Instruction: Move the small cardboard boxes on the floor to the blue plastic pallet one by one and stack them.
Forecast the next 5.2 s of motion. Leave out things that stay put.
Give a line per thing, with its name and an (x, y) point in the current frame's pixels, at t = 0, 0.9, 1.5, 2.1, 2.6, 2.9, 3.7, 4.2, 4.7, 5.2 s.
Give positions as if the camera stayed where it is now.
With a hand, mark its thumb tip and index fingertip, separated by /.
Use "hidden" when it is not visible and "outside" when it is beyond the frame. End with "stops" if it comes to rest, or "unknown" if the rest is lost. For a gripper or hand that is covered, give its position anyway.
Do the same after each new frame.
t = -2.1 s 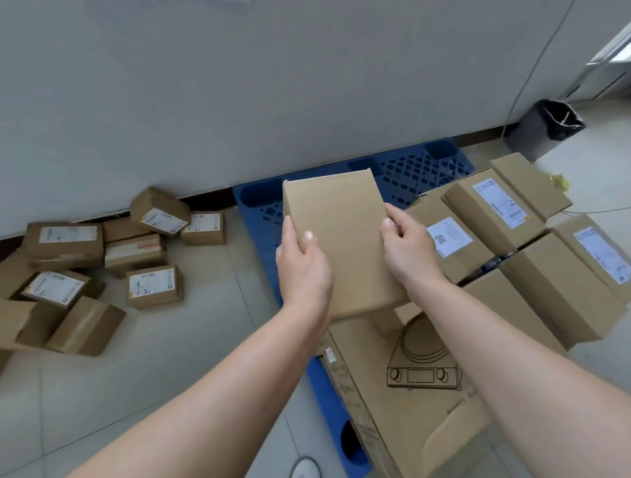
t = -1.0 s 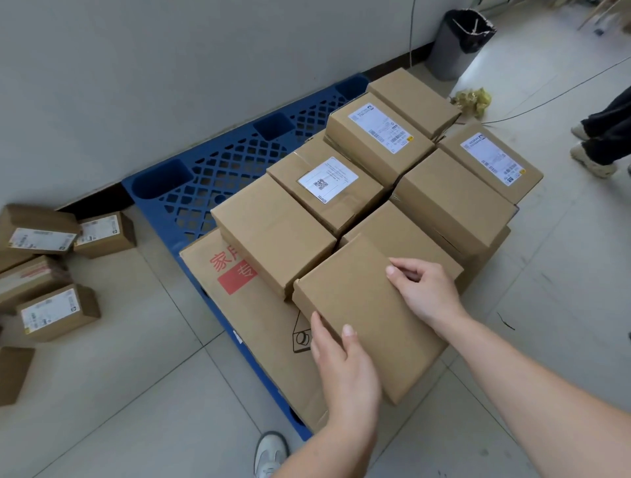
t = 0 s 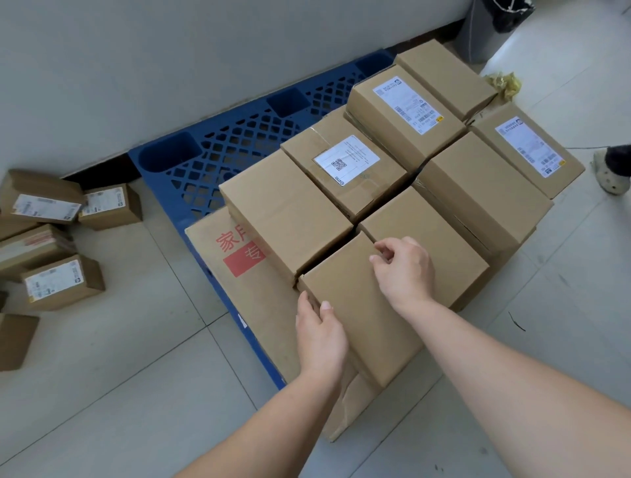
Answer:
plain-topped cardboard box: (362, 306) (351, 279) stops
left hand: (320, 299)/(303, 285) outside outside outside outside outside outside outside outside outside
right hand: (375, 254)/(376, 245) outside outside outside outside outside outside outside outside outside

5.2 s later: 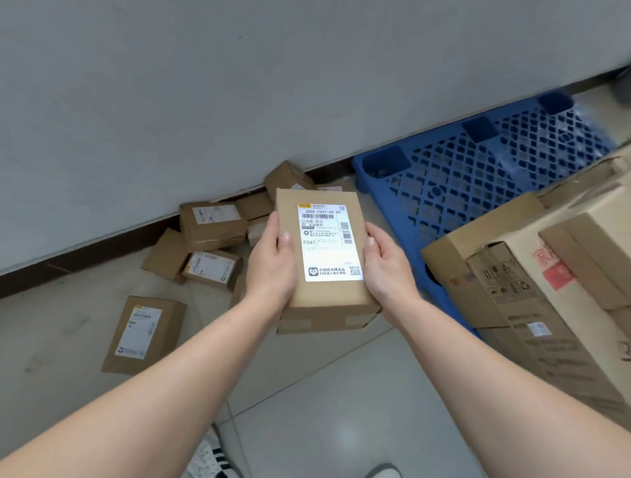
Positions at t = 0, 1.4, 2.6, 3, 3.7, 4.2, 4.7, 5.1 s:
cardboard box with yellow-marked label: (325, 258) outside outside outside outside outside hidden hidden
left hand: (282, 228)/(278, 205) outside outside outside outside (526, 111)/(492, 115) (290, 153)/(284, 158) (143, 225)/(152, 224)
right hand: (372, 234)/(366, 218) outside outside outside outside (578, 75)/(547, 79) (349, 100)/(347, 126) (200, 158)/(216, 184)

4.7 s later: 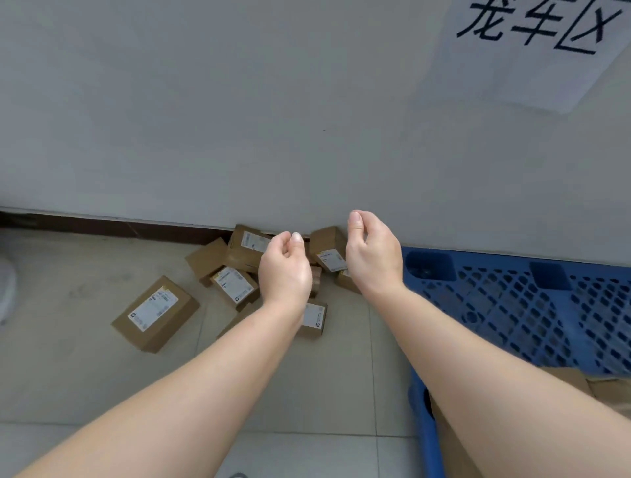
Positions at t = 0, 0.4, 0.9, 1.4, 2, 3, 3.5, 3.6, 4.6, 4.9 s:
cardboard box with yellow-marked label: (156, 313) (156, 313) (156, 313) (156, 313) (156, 311) (169, 259) (215, 220) (232, 223) outside outside
left hand: (293, 233)/(294, 233) (174, 237)/(184, 237) (115, 233)/(128, 239) (115, 274)/(126, 277) (129, 292)/(135, 294) (129, 256)/(140, 254) (168, 214)/(180, 207) (185, 212)/(197, 207) (618, 397)/(574, 361) outside
right hand: (356, 213)/(347, 231) (233, 208)/(232, 231) (166, 213)/(164, 231) (160, 267)/(160, 280) (173, 310)/(179, 315) (189, 244)/(192, 238) (246, 205)/(239, 202) (268, 208)/(255, 209) outside outside

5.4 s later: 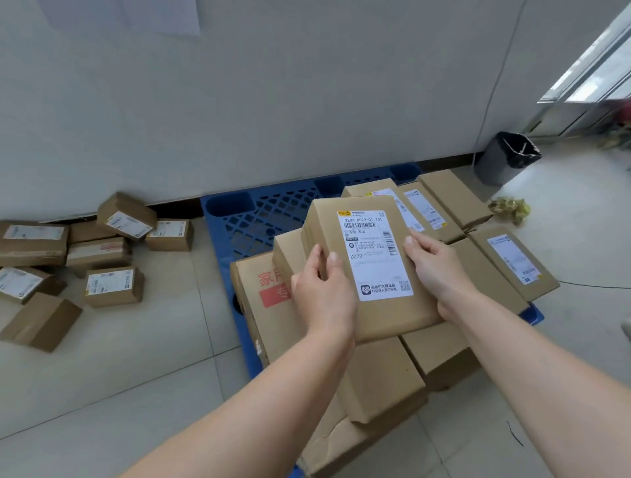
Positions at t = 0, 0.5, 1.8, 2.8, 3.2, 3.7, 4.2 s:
cardboard box with yellow-marked label: (370, 266) (448, 312) (338, 249) (336, 245) (328, 241) (328, 241) hidden
left hand: (331, 251)/(318, 241) (415, 312)/(385, 294) (318, 253)/(305, 237) (311, 247)/(291, 233) (246, 226)/(238, 223) (81, 179)/(93, 181) outside/(1, 185)
right hand: (405, 236)/(403, 228) (467, 272)/(458, 260) (386, 225)/(384, 213) (374, 232)/(376, 210) (317, 202)/(322, 188) (165, 150)/(180, 146) (59, 142)/(79, 143)

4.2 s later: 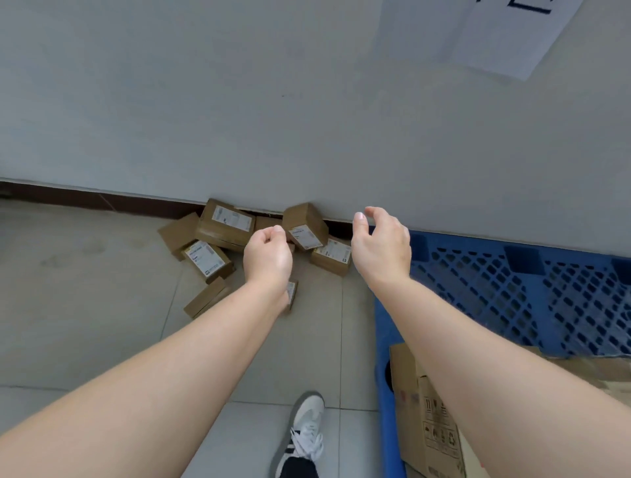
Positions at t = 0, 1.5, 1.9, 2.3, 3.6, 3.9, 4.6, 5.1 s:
worn cardboard box with white label: (226, 224) (226, 224) (221, 224) (217, 228) (246, 169) (281, 166) (581, 380) outside
left hand: (274, 230)/(281, 233) (208, 218)/(207, 222) (227, 220)/(213, 238) (215, 217)/(199, 236) (216, 148)/(206, 138) (253, 140)/(245, 116) (552, 326)/(543, 265) outside
right hand: (362, 210)/(367, 205) (235, 199)/(238, 207) (238, 209)/(238, 215) (232, 211)/(235, 214) (268, 149)/(273, 137) (312, 147)/(323, 134) outside outside

